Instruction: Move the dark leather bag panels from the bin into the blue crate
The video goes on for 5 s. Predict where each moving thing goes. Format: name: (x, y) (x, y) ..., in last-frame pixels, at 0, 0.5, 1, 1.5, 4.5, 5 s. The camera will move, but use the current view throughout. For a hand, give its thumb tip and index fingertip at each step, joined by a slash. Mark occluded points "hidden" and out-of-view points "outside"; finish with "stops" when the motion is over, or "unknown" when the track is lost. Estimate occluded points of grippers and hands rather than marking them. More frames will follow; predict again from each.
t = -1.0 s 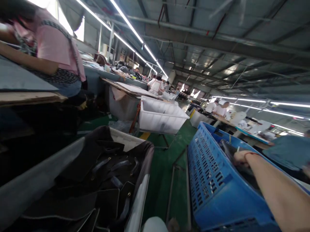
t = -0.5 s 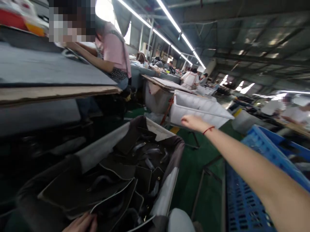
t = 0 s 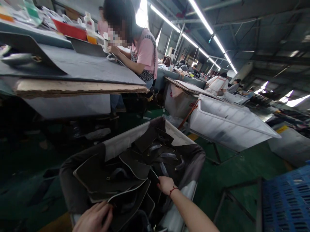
dark leather bag panel: (135, 165) (135, 165) (145, 169) (142, 149) hidden hidden
right hand: (159, 184)/(160, 182) (167, 188)/(168, 187) (133, 189)/(133, 170) (150, 150)/(151, 152) unknown

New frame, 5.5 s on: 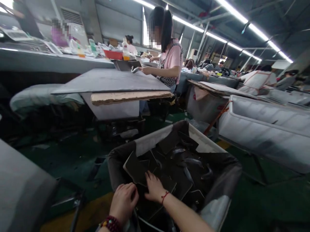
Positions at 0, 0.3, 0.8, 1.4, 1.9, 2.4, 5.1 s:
stack of dark leather panels with handles: (139, 171) (146, 167) (149, 172) (149, 188) (160, 160) (156, 183) (153, 175)
right hand: (146, 196)/(146, 172) (158, 174)/(151, 172) (163, 179)/(161, 181) (153, 182)/(153, 183) (166, 159)/(163, 160) (162, 179)/(161, 179) (159, 174)/(160, 170)

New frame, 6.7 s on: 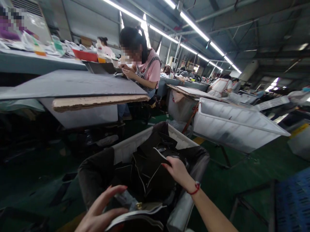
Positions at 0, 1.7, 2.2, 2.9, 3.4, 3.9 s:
stack of dark leather panels with handles: (138, 216) outside hidden hidden hidden hidden
dark leather panel with wrapped handle: hidden hidden hidden (139, 225) (135, 187) (128, 188)
right hand: (164, 165)/(166, 166) outside unknown

